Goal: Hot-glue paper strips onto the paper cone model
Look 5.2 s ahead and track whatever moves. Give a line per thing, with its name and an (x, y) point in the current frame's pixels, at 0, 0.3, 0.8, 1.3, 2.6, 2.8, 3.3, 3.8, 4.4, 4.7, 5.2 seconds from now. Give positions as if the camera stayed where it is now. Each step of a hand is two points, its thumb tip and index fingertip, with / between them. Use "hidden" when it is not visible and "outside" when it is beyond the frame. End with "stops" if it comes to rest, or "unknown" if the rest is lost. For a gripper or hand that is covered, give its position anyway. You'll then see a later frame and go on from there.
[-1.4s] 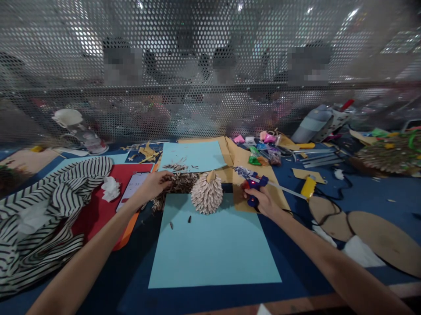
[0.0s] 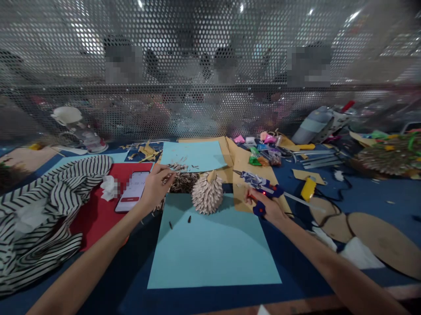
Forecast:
blue hot glue gun: (261, 188) (255, 201) (248, 198) (252, 193) (253, 189) (253, 190) (249, 200) stops
paper cone model covered in strips: (207, 193) (207, 193) (207, 193) (210, 193) (209, 180) stops
small paper strip: hidden (193, 186) (205, 183) hidden hidden hidden (210, 198) (206, 195) (210, 193) stops
left hand: (175, 175)/(177, 174) (191, 188)/(192, 192) (204, 182)/(201, 187) (214, 179)/(216, 180) (209, 170)/(210, 171) (211, 186)/(209, 190) (213, 196)/(207, 200) (205, 192)/(202, 196) stops
right hand: (249, 190)/(247, 197) (244, 205)/(244, 214) (238, 202)/(236, 211) (245, 197)/(244, 202) (249, 192)/(248, 198) (248, 194)/(247, 200) (241, 206)/(240, 213) (237, 208)/(236, 216) stops

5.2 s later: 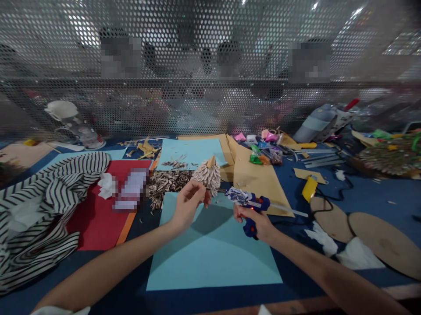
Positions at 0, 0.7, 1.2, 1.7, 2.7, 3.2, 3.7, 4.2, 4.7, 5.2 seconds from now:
blue hot glue gun: (250, 203) (250, 204) (250, 204) (249, 204) (248, 203) (248, 187) (249, 188) (253, 190) stops
paper cone model covered in strips: (207, 177) (207, 177) (207, 177) (207, 177) (207, 177) (207, 177) (207, 177) (208, 178) (212, 175) (213, 190)
small paper strip: (211, 192) (214, 193) (215, 193) (215, 192) (215, 193) (215, 199) (214, 203) (217, 205) (214, 199) hidden
left hand: (206, 188)/(204, 192) (211, 191)/(208, 195) (209, 191)/(208, 195) (209, 191)/(208, 195) (211, 192)/(209, 196) (211, 200)/(210, 204) (212, 202)/(210, 206) (214, 203)/(213, 208) (211, 199)/(210, 203) (206, 189)/(210, 181)
right hand: (238, 207)/(238, 217) (237, 207)/(241, 218) (236, 207)/(241, 219) (236, 207)/(242, 221) (236, 207)/(242, 218) (245, 192)/(245, 189) (260, 195)/(251, 185) (208, 198)/(220, 164) (213, 192)/(221, 167) (214, 204)/(219, 178)

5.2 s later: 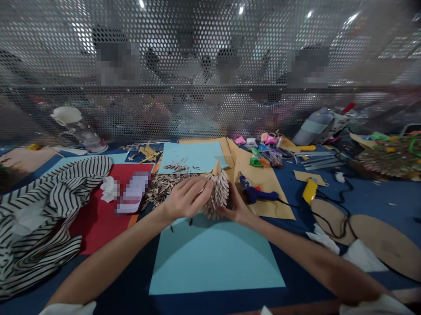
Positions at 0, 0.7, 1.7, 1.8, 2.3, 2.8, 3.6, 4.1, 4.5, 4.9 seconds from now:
left hand: (208, 192)/(212, 184) (210, 190)/(214, 184) (212, 190)/(216, 185) (211, 190)/(217, 185) (213, 192)/(217, 184) (214, 194)/(217, 184) (214, 195)/(218, 186) (214, 195)/(218, 185) (214, 193)/(219, 185) (215, 187)/(215, 177)

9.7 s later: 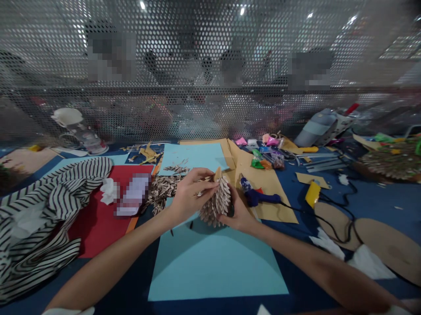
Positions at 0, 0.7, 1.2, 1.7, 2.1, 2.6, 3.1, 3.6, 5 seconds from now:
left hand: (215, 188)/(221, 186) (215, 188)/(220, 185) (216, 189)/(219, 178) (187, 174)/(190, 168) (181, 192)/(184, 185) (179, 189)/(175, 178) (173, 183)/(175, 180) (170, 178)/(173, 177) (171, 180)/(174, 178)

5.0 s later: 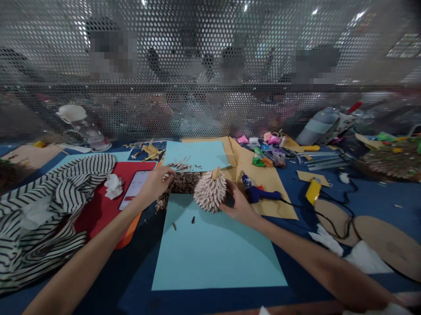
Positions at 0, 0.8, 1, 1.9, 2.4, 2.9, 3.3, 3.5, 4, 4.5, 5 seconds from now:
blue hot glue gun: (257, 192) (257, 192) (257, 192) (252, 188) (252, 190) (247, 189) (255, 191) (256, 192) (254, 199) (253, 205) (254, 207)
small paper strip: hidden hidden hidden hidden hidden hidden (178, 175) (187, 179) (207, 191) (214, 195) (216, 197)
left hand: (173, 176)/(177, 174) (177, 179)/(178, 182) (174, 176)/(177, 177) (160, 178)/(160, 181) (161, 177)/(162, 180) (174, 179)/(173, 181) (178, 176)/(175, 178) (185, 181)/(183, 181) (204, 193)/(203, 193) (210, 196)/(209, 191) (212, 195)/(209, 200)
right hand: (219, 203)/(221, 179) (220, 205)/(221, 179) (220, 205)/(221, 178) (251, 192)/(245, 175) (263, 198)/(254, 188) (245, 200)/(244, 187) (251, 197)/(247, 194) (251, 197)/(245, 199) (245, 203)/(242, 213) (241, 210)/(240, 219) (238, 212)/(246, 225)

